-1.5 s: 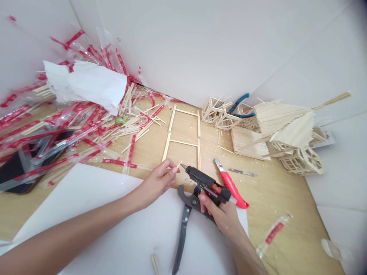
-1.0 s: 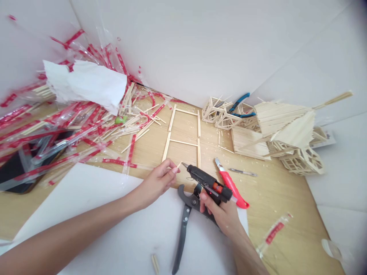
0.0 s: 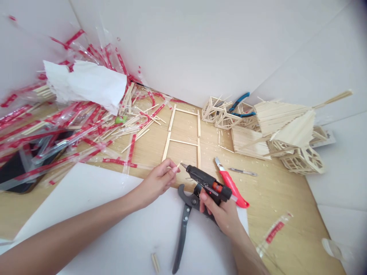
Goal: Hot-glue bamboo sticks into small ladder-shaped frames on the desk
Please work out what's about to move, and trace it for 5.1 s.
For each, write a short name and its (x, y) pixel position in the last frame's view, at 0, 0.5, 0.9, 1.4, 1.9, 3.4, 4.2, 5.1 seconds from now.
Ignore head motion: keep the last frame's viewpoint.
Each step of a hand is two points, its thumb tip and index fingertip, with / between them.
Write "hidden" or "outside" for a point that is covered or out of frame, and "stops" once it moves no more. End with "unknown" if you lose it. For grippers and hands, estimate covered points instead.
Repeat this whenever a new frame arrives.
black hot glue gun: (210, 184) (211, 183) (221, 179) (283, 186) hidden (215, 214) (215, 213) (213, 212)
short bamboo stick: (176, 167) (177, 167) (178, 167) (182, 170) (174, 181) (171, 173) stops
left hand: (180, 166)/(175, 173) (181, 166)/(174, 173) (182, 167)/(175, 173) (184, 172)/(180, 176) (183, 170)/(181, 172) (171, 153)/(168, 157) stops
right hand: (201, 194)/(202, 202) (202, 193)/(203, 200) (214, 187)/(212, 188) (272, 189)/(272, 186) unknown

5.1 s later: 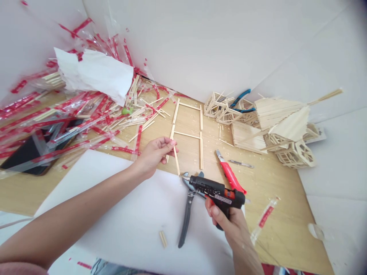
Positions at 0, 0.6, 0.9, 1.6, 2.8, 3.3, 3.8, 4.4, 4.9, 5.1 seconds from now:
black hot glue gun: (217, 192) (223, 197) (259, 176) (273, 175) stops
short bamboo stick: (176, 159) (176, 159) (177, 160) (182, 159) hidden (184, 132) (184, 132) (184, 132) (185, 133) (189, 134)
left hand: (179, 142)/(174, 146) (179, 141)/(174, 146) (179, 142)/(175, 145) (179, 144)/(178, 146) (189, 159)/(185, 162) (176, 150)/(178, 142) (175, 150)/(177, 141) (174, 151)/(177, 142) (174, 150)/(177, 142) (177, 149)/(177, 137)
right hand: (212, 207)/(210, 213) (217, 211)/(213, 216) (248, 182)/(249, 177) (276, 179)/(301, 187) (201, 122)/(198, 120) (188, 133)/(186, 133) (188, 132)/(185, 134) (189, 133)/(184, 134) (192, 134)/(186, 132) (212, 128)/(203, 127)

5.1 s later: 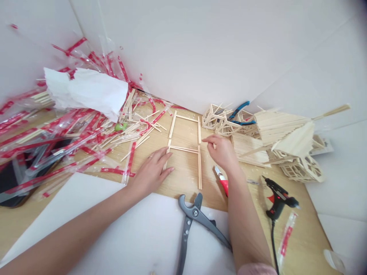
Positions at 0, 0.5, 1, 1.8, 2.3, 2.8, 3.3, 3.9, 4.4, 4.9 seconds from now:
black hot glue gun: (279, 194) (279, 194) (279, 194) (279, 194) (279, 194) (279, 194) (279, 194) (279, 194) (279, 194) (244, 175)
right hand: (210, 144)/(201, 142) (203, 151)/(196, 151) (202, 152)/(197, 153) (201, 151)/(198, 153) (201, 151)/(199, 153) (202, 151)/(199, 153) (201, 151)/(199, 153) (228, 156)/(225, 159) unknown

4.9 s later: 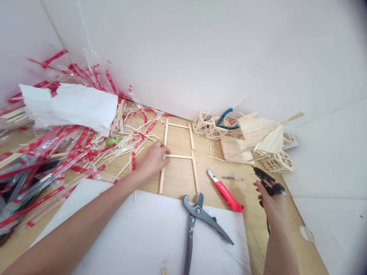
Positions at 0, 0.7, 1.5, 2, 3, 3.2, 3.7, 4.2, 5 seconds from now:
black hot glue gun: (233, 175) (190, 157) (191, 156) (196, 156) (188, 153) (190, 153) (203, 154) (194, 152) (205, 153)

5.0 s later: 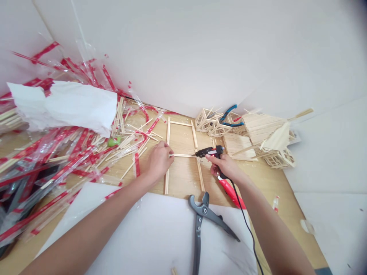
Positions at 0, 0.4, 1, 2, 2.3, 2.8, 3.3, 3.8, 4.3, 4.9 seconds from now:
black hot glue gun: (210, 152) (205, 151) (206, 151) (194, 150) (190, 149) (197, 150) (212, 152) (227, 158) (241, 171) (240, 172)
right hand: (206, 156)/(213, 171) (201, 155)/(208, 169) (201, 155)/(209, 168) (189, 154)/(197, 167) (187, 155)/(194, 168) (192, 155)/(200, 167) (207, 156)/(215, 169) (224, 164)/(223, 164) (236, 174)/(239, 168) (207, 161)/(203, 159)

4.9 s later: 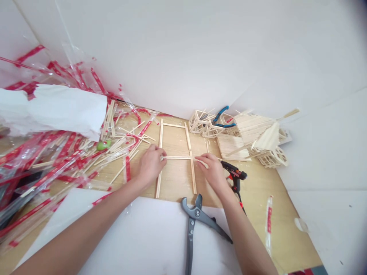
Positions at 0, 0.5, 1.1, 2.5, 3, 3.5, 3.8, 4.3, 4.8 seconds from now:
right hand: (200, 162)/(196, 161) (190, 159)/(188, 160) (190, 158)/(189, 160) unknown

